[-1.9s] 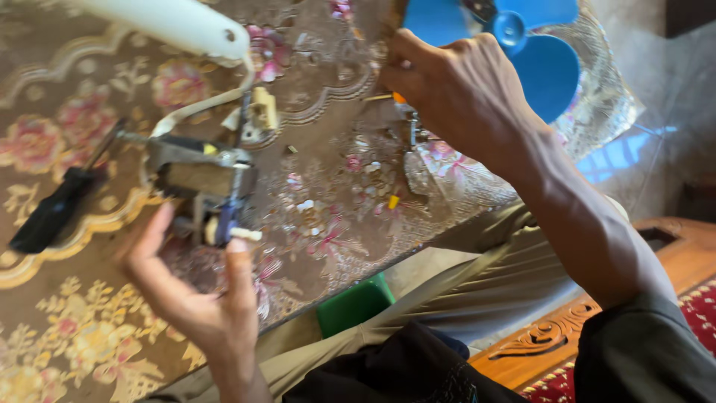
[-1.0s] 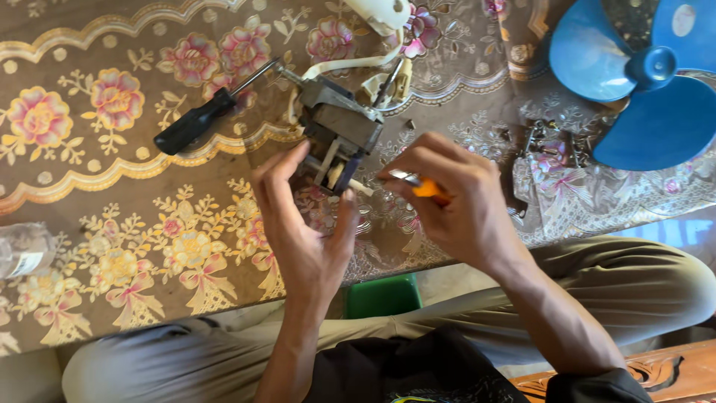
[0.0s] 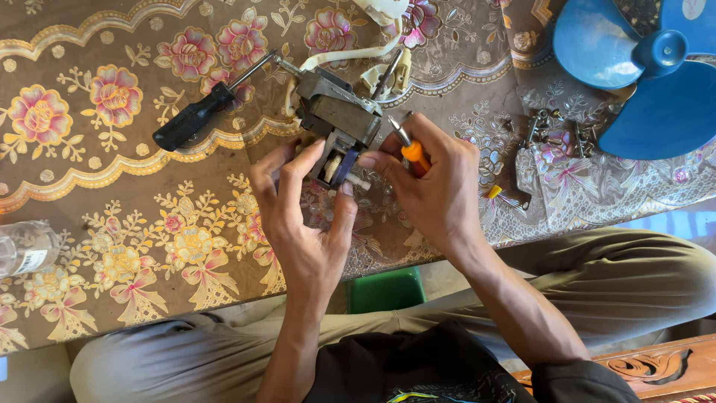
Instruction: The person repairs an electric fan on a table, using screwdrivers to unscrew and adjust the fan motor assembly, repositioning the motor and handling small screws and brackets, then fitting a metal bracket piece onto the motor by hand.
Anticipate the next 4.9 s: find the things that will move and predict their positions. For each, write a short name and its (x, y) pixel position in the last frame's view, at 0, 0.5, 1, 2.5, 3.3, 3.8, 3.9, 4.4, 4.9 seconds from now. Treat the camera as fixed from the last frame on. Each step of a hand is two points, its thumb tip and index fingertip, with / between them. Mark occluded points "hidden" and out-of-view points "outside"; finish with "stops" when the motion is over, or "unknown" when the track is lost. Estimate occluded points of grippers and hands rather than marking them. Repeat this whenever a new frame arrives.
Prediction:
metal fan motor assembly: (337, 116) (314, 133) (318, 135) (256, 168) (238, 171) (237, 172) (237, 172) (230, 174) (216, 170)
orange-handled screwdriver: (413, 152) (392, 192) (387, 195) (324, 230) (307, 233) (302, 240) (304, 239) (304, 234) (284, 229)
left hand: (344, 188)/(318, 143) (322, 203)/(293, 161) (322, 203)/(297, 161) (269, 237)/(236, 198) (252, 239)/(218, 200) (252, 238)/(216, 201) (251, 239)/(215, 203) (246, 242)/(208, 203) (232, 239)/(194, 200)
right hand: (363, 159)/(395, 158) (387, 197)/(393, 167) (384, 200)/(393, 182) (303, 238)/(323, 223) (287, 241)/(310, 223) (272, 253)/(305, 217) (280, 243)/(306, 219) (280, 229)/(304, 221) (270, 234)/(285, 221)

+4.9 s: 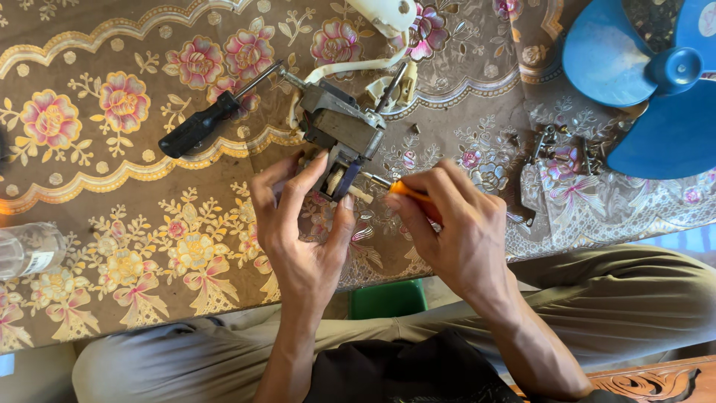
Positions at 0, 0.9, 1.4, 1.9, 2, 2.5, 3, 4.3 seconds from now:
metal fan motor assembly: (341, 129) (329, 122) (330, 121) (313, 116) (310, 115) (302, 120) (294, 100) (312, 106)
orange-handled screwdriver: (405, 193) (392, 188) (389, 188) (379, 180) (379, 176) (371, 185) (657, 137) (673, 176)
left hand: (345, 202)/(322, 157) (334, 195)/(310, 150) (335, 195)/(310, 150) (322, 190)/(295, 146) (320, 192)/(295, 145) (309, 191)/(281, 148) (318, 176)/(270, 133) (348, 173)/(286, 127)
right hand: (390, 197)/(407, 185) (370, 192)/(394, 184) (371, 195)/(384, 181) (356, 185)/(366, 172) (356, 184)/(368, 171) (348, 190)/(358, 175) (624, 117)/(636, 112) (632, 140)/(640, 120)

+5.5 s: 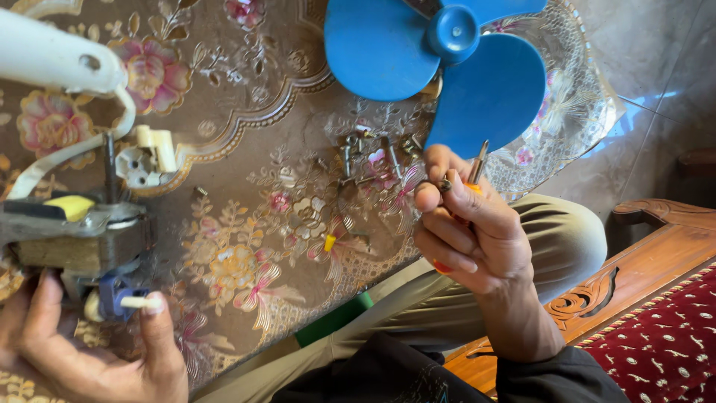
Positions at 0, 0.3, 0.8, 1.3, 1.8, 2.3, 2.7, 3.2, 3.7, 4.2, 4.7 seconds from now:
metal fan motor assembly: (78, 246) (68, 264) (50, 285) outside outside outside outside outside outside (11, 270) outside
orange-handled screwdriver: (471, 193) (430, 255) (254, 338) (213, 329) (161, 307) (134, 299) (139, 295) (142, 321) (109, 329) (76, 380) (114, 365)
small metal screw: (445, 185) (344, 245) (173, 347) (129, 339) (83, 330) (66, 326) (68, 321) (58, 330) hidden hidden hidden
left hand: (156, 297)/(53, 288) (136, 326)/(39, 319) (131, 341)/(8, 341) (59, 346)/outside (54, 339)/outside (41, 337)/outside (35, 337)/outside (36, 336)/outside (31, 343)/outside (63, 350)/outside (51, 354)/outside
right hand: (464, 183)/(449, 179) (404, 265)/(399, 249) (187, 348)/(186, 337) (147, 344)/(146, 334) (94, 331)/(103, 319) (68, 329)/(91, 296) (77, 319)/(97, 299) (86, 331)/(66, 319) (87, 351)/(55, 324) (81, 365)/(60, 329) (88, 364)/(46, 336)

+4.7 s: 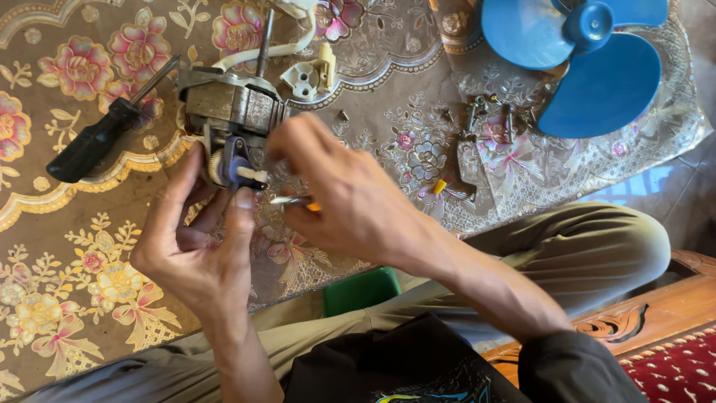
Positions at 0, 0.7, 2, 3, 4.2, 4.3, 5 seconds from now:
metal fan motor assembly: (230, 112) (250, 103) (247, 86) (239, 71) (236, 64) (237, 65) (243, 69)
orange-handled screwdriver: (313, 204) (341, 194) (331, 168) (326, 190) (335, 177) (353, 179) (485, 95)
small metal screw: hidden (284, 179) (284, 162) (274, 147) (279, 140) (295, 146) (442, 73)
left hand: (245, 190)/(194, 151) (270, 183)/(215, 138) (270, 169)/(211, 124) (268, 153)/(206, 107) (261, 150)/(203, 103) (261, 150)/(202, 104) (269, 149)/(214, 107)
right hand: (285, 201)/(281, 153) (326, 205)/(330, 181) (330, 179)/(334, 163) (294, 162)/(281, 146) (297, 148)/(282, 134) (310, 151)/(303, 137) (462, 80)/(452, 63)

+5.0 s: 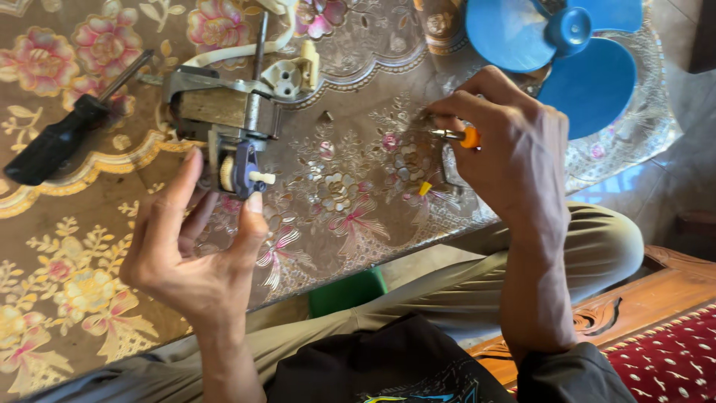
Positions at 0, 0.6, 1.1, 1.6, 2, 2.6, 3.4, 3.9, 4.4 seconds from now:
orange-handled screwdriver: (469, 138) (361, 206) (315, 192) (321, 174) (323, 198) (322, 189) (323, 187) (326, 184) (319, 190)
small metal screw: hidden (288, 178) (247, 190) (244, 187) (251, 186) (259, 180) stops
left hand: (252, 195)/(193, 156) (238, 200)/(173, 159) (234, 197)/(167, 155) (227, 196)/(166, 155) (239, 195)/(177, 151) (243, 188)/(184, 150) (252, 190)/(191, 153) stops
right hand: (446, 121)/(437, 106) (302, 188)/(291, 171) (263, 194)/(261, 180) (268, 189)/(297, 149) (319, 203)/(314, 157) (317, 196)/(319, 177) (317, 198)/(329, 170) (326, 192)/(337, 172) (313, 199)/(323, 181)

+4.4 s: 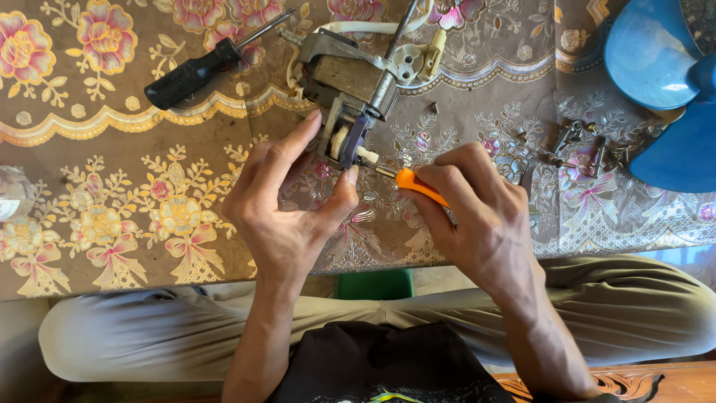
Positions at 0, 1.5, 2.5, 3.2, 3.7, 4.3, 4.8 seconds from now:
metal fan motor assembly: (348, 83) (337, 85) (341, 83) (353, 94) (363, 111) stops
orange-handled screwdriver: (414, 184) (390, 177) (384, 175) (394, 192) (444, 161) (470, 198) (454, 170)
black-handled screwdriver: (207, 67) (207, 67) (207, 67) (207, 67) (207, 67) (270, 176) (475, 237)
left hand: (346, 169)/(309, 116) (339, 170)/(300, 124) (339, 169)/(306, 123) (352, 176)/(324, 117) (230, 131)/(192, 82) (273, 215)/(256, 193) (357, 193)/(284, 146)
right hand: (404, 191)/(421, 176) (381, 184)/(411, 189) (382, 181)/(409, 192) (389, 202)/(405, 195) (430, 174)/(442, 153) (449, 229)/(471, 186) (472, 249)/(477, 220)

